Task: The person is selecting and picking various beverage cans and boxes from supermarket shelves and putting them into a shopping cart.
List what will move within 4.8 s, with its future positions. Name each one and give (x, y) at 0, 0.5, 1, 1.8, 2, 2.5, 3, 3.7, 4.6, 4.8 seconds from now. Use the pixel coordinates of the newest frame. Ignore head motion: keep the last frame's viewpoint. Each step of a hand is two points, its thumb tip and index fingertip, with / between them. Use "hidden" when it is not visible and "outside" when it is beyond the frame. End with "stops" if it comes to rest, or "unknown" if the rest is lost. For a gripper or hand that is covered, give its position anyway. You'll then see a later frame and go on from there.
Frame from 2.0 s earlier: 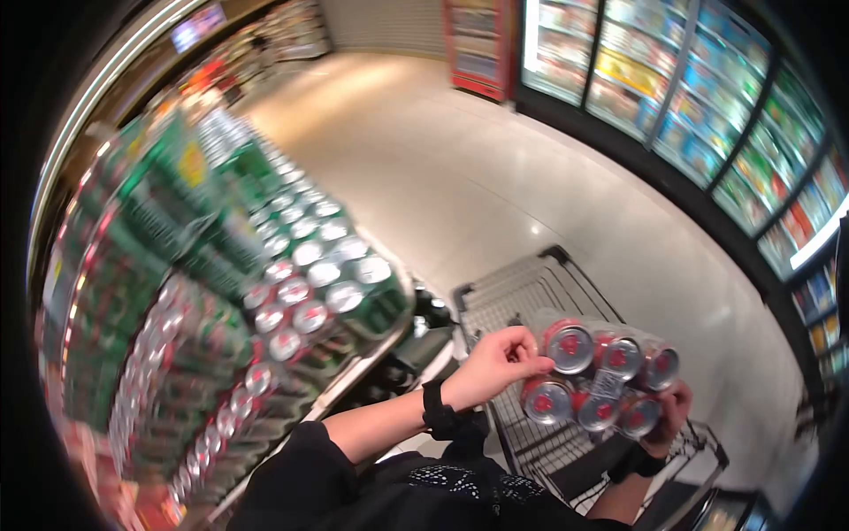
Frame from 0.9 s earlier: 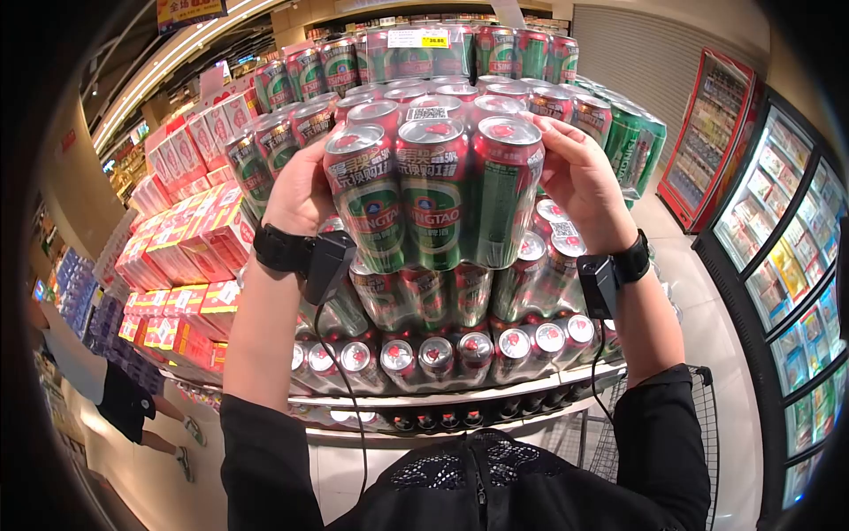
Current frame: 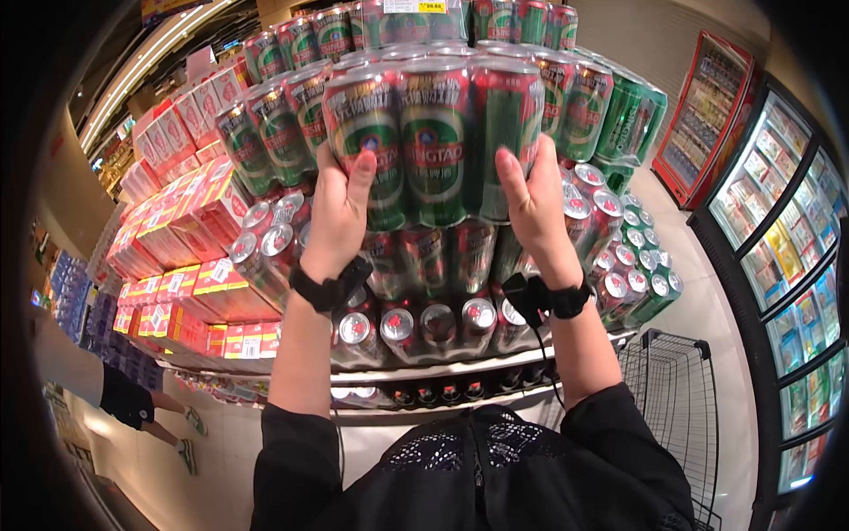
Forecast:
six-pack of green Tsingtao beer cans: (432, 143) (406, 160) (319, 160) (327, 154) stops
metal shopping cart: (666, 412) (666, 412) (666, 412) (666, 412) (658, 450) (657, 467) (622, 494) (531, 524) (490, 497) (414, 501)
left hand: (366, 153)/(359, 145) (329, 189)/(318, 154) (255, 198)/(253, 171) (220, 279)/(208, 238) (328, 353)/(328, 327) (419, 526)/(426, 523) outside (164, 506)/(163, 501) (139, 376)/(123, 360) (134, 353)/(115, 335)
right hand: (495, 154)/(516, 140) (459, 192)/(492, 155) (356, 189)/(395, 140) (677, 382)/(710, 364) outside/(650, 525) outside outside outside (394, 527)/(396, 528) (326, 521)/(329, 520)

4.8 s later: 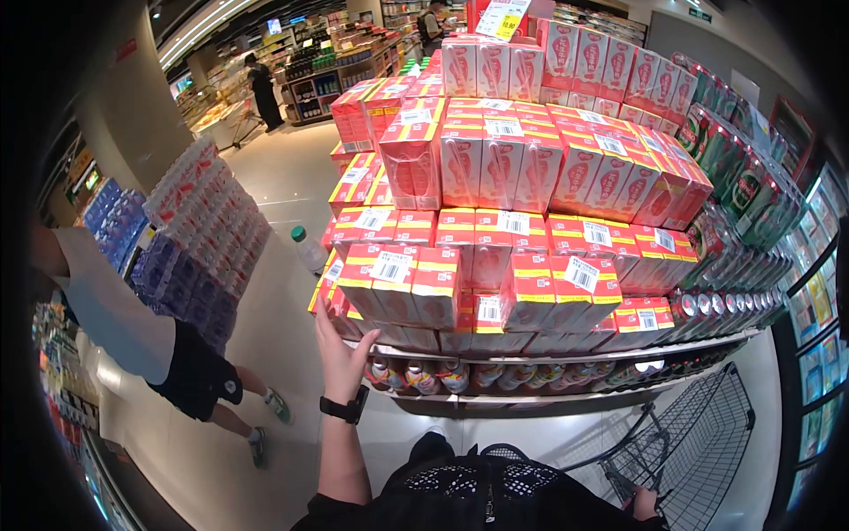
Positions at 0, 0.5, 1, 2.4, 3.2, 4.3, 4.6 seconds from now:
metal shopping cart: (690, 445) (661, 444) (651, 437) (663, 465) stops
red and yellow drink carton multipack: (399, 283) (399, 283) (405, 286) (440, 352) (513, 376) (524, 409) (514, 417)
left hand: (377, 334)/(319, 296) (305, 268)/(313, 267) (390, 319)/(348, 269) (415, 361)/(387, 302) (466, 413)/(453, 329) (503, 422)/(495, 406) (501, 440)/(488, 419)
right hand: (636, 488)/(634, 487) (603, 488)/(607, 486) (585, 481)/(591, 481) (476, 355)/(523, 338) (510, 432)/(596, 368) (576, 381)/(543, 371) (560, 376)/(524, 370)

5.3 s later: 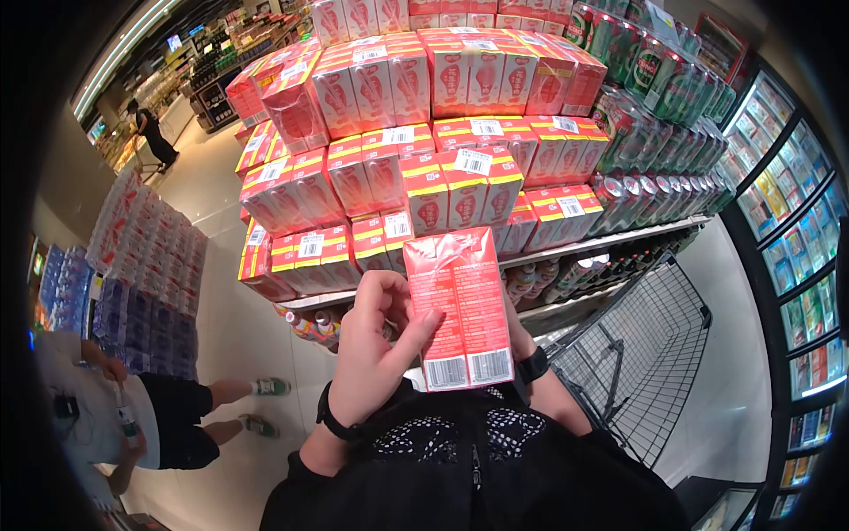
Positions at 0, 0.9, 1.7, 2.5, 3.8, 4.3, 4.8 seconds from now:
red and yellow drink carton multipack: (458, 308) (419, 315) (444, 318) (439, 286) (649, 394) (682, 414) (700, 384)
left hand: (434, 311)/(410, 292) (397, 278)/(444, 270) (392, 294)/(365, 251) (391, 264)/(403, 191) (612, 458)/(675, 374) (625, 413)/(685, 374) (657, 386)/(703, 350)
right hand: (481, 264)/(440, 271) (469, 346)/(461, 251) (475, 330)/(504, 265) (466, 337)/(581, 250) (651, 396)/(673, 345) (676, 444)/(735, 395) (705, 421)/(723, 382)

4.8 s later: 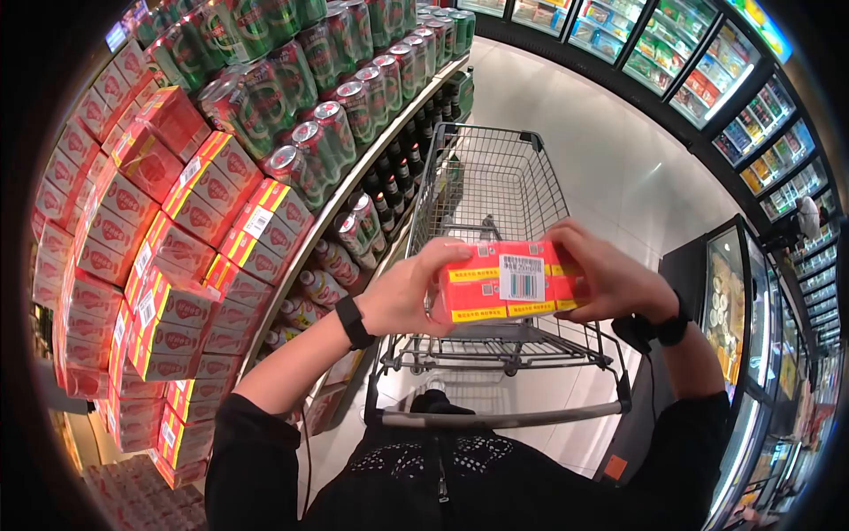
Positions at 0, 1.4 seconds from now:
metal shopping cart: (491, 232) (476, 241)
red and yellow drink carton multipack: (508, 281) (442, 303)
left hand: (452, 324)/(468, 246) (365, 361)/(366, 351)
right hand: (562, 311)/(547, 248) (464, 316)/(455, 290)

